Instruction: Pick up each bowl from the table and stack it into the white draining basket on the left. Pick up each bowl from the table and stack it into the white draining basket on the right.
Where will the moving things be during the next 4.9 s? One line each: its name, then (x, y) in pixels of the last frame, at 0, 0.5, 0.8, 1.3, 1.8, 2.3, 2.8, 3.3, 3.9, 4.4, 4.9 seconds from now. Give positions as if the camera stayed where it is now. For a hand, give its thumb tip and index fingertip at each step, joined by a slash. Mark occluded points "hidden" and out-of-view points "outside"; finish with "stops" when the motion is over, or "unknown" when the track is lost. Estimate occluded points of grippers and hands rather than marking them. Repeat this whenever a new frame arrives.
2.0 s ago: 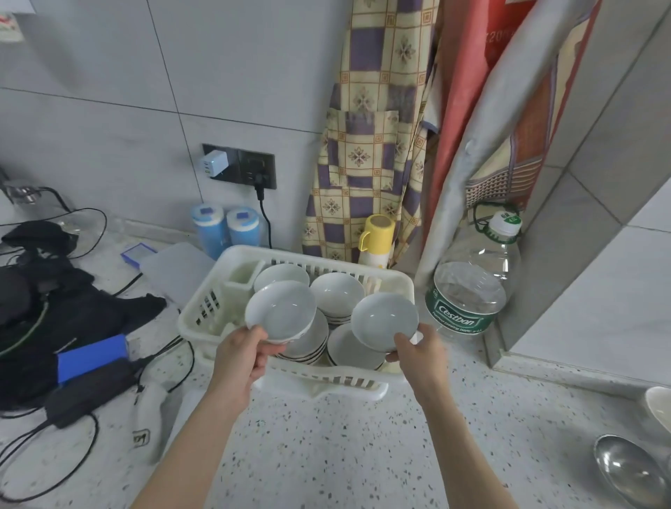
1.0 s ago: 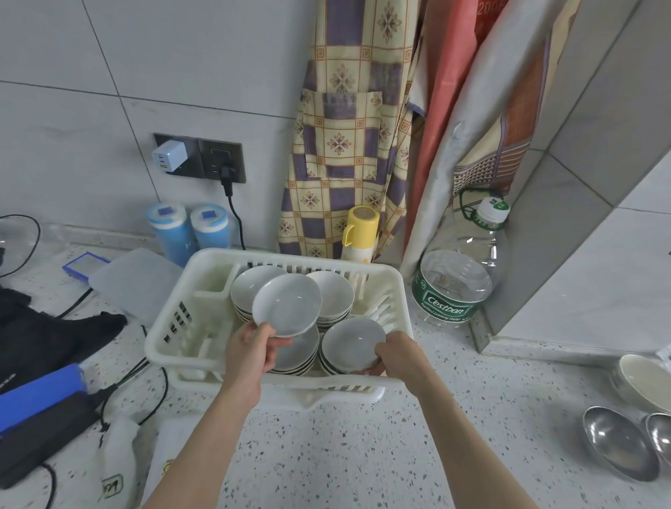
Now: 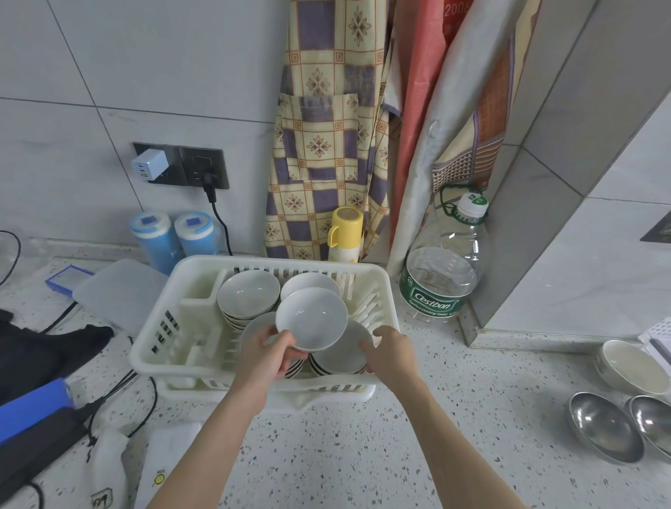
small white ceramic bowl: (311, 319) (347, 334) (347, 335) (342, 342) (341, 342) (341, 341) (343, 341) (343, 341) (343, 341) hidden hidden
left hand: (289, 342)/(294, 333) (322, 343)/(323, 352) (324, 339)/(317, 330) (322, 355)/(321, 338) (325, 358)/(325, 340) (326, 359)/(322, 342) (297, 350)/(287, 337) (468, 406)/(471, 402) (654, 476)/(654, 477) outside outside
right hand: (364, 337)/(370, 336) (378, 342)/(367, 334) (380, 343)/(370, 335) (373, 350)/(369, 345) (367, 344)/(371, 349) (364, 344)/(372, 345) (373, 343)/(370, 331) (537, 407)/(510, 394) outside outside outside

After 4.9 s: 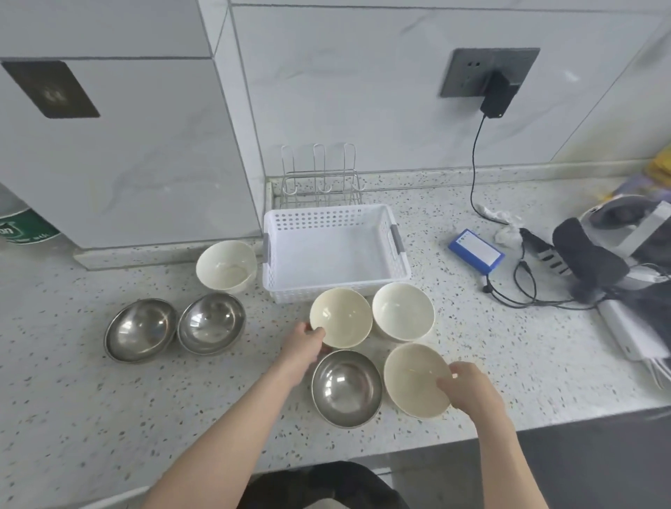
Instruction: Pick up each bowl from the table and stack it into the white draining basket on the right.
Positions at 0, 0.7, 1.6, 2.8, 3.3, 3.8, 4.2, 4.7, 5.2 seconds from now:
cream patterned bowl: (417, 380) (424, 347) (324, 229) (306, 234) hidden hidden hidden hidden hidden
cream patterned bowl: (341, 317) (318, 325) (271, 257) (267, 248) (302, 230) stops
left hand: (320, 331)/(318, 331) (289, 334)/(297, 335) (247, 280)/(256, 277) (246, 271)/(255, 263) (280, 242)/(284, 241) (283, 241)/(276, 229) (287, 240)/(281, 227) (281, 239)/(274, 223) (281, 242)/(273, 222)
right hand: (443, 384)/(442, 379) (468, 354)/(461, 357) (345, 239)/(346, 232) (321, 236)/(323, 243) (326, 231)/(321, 226) (325, 230)/(323, 231) (329, 231)/(327, 238) (327, 226)/(317, 237) (325, 227)/(314, 236)

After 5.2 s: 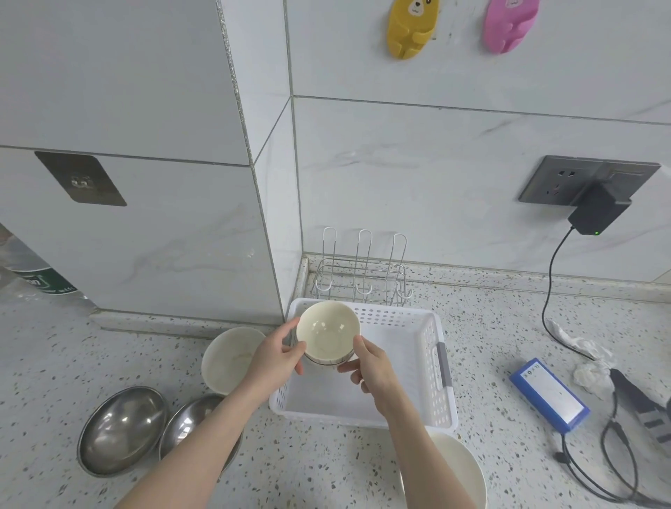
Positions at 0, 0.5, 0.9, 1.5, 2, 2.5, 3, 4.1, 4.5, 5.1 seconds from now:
white ceramic bowl: (451, 473) (451, 473) (451, 473) (451, 473) (444, 474) (487, 491) (431, 369) (396, 348) (397, 350) (392, 355)
white ceramic bowl: (233, 360) (233, 360) (233, 360) (231, 364) (219, 355) (244, 391) (280, 374) (302, 352) (305, 353) (320, 348)
left hand: (303, 341)/(299, 314) (262, 336)/(266, 333) (205, 366)/(190, 353) (203, 375)/(201, 383) (194, 365)/(206, 375) (216, 399)/(225, 403) (250, 384)/(261, 389) (276, 374)/(279, 389) (283, 374)/(292, 380) (293, 364)/(302, 368)
right hand: (357, 334)/(341, 343) (370, 365)/(372, 352) (386, 451)/(373, 443) outside outside outside (438, 411)/(425, 405) (406, 374)/(398, 372) (403, 359)/(401, 373) (404, 356)/(412, 340)

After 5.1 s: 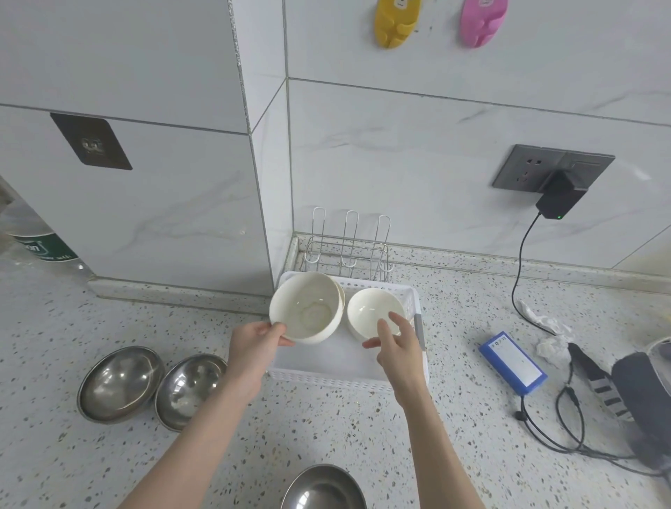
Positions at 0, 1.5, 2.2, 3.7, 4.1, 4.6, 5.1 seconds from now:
white ceramic bowl: (306, 307) (389, 306) (378, 309) stops
left hand: (281, 325)/(289, 328) (356, 318)/(354, 326) (358, 315)/(356, 324) (364, 329)/(366, 337) (366, 325)/(367, 332) (319, 347)/(323, 349) (192, 388)/(204, 391)
right hand: (383, 319)/(391, 308) (408, 325)/(406, 317) (398, 320)/(394, 330) (398, 330)/(394, 337) (399, 329)/(391, 337) (376, 346)/(383, 329) (278, 400)/(281, 382)

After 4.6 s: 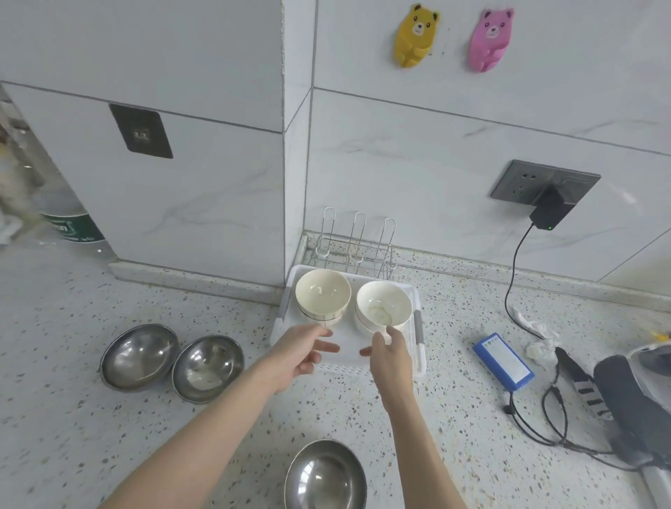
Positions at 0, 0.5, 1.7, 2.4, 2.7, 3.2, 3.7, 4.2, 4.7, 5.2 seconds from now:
stainless steel bowl: (139, 357) (139, 357) (151, 356) (189, 340) (225, 352) (275, 333) (295, 329) (298, 327) (301, 330) (303, 334)
stainless steel bowl: (208, 368) (208, 368) (197, 382) (230, 366) (282, 368) (371, 356) (379, 351) (379, 353) (376, 347) (371, 349)
left hand: (326, 333)/(330, 335) (208, 362)/(218, 367) (118, 379)/(113, 360) (161, 354)/(151, 321) (199, 360)/(195, 329) (251, 338)/(248, 315) (276, 326)/(270, 311) (278, 320)/(273, 309) (281, 324)/(277, 312) (283, 327)/(279, 314)
right hand: (379, 334)/(386, 320) (288, 377)/(290, 363) (218, 409)/(243, 385) (261, 386)/(283, 355) (313, 389)/(331, 358) (395, 371)/(412, 348) (410, 350)/(399, 345) (418, 339)/(414, 339) (407, 331)/(396, 337) (402, 343)/(409, 344)

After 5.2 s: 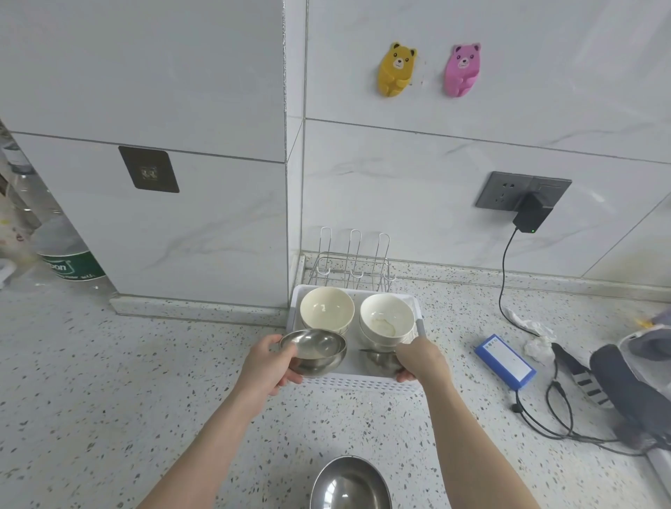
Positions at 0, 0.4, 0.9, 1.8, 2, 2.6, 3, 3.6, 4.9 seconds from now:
stainless steel bowl: (313, 352) (316, 346) (327, 355) (325, 356) (324, 358) stops
stainless steel bowl: (350, 488) (350, 488) (350, 488) (350, 488) (350, 488) (350, 488) (347, 492) (316, 371) (325, 327)
left hand: (295, 347)/(288, 335) (296, 342)/(293, 331) (300, 349)/(308, 353) (299, 340)/(303, 344) (302, 343)/(304, 345) (321, 440)/(309, 443) (319, 471)/(322, 466) (288, 352)/(291, 373) (297, 309)/(299, 335)
right hand: (410, 351)/(417, 352) (390, 323)/(390, 323) (351, 342)/(347, 339) (339, 344)/(343, 352) (342, 350)/(342, 355) (404, 437)/(405, 426) (376, 463)/(387, 455) (345, 366)/(343, 355) (347, 305)/(350, 330)

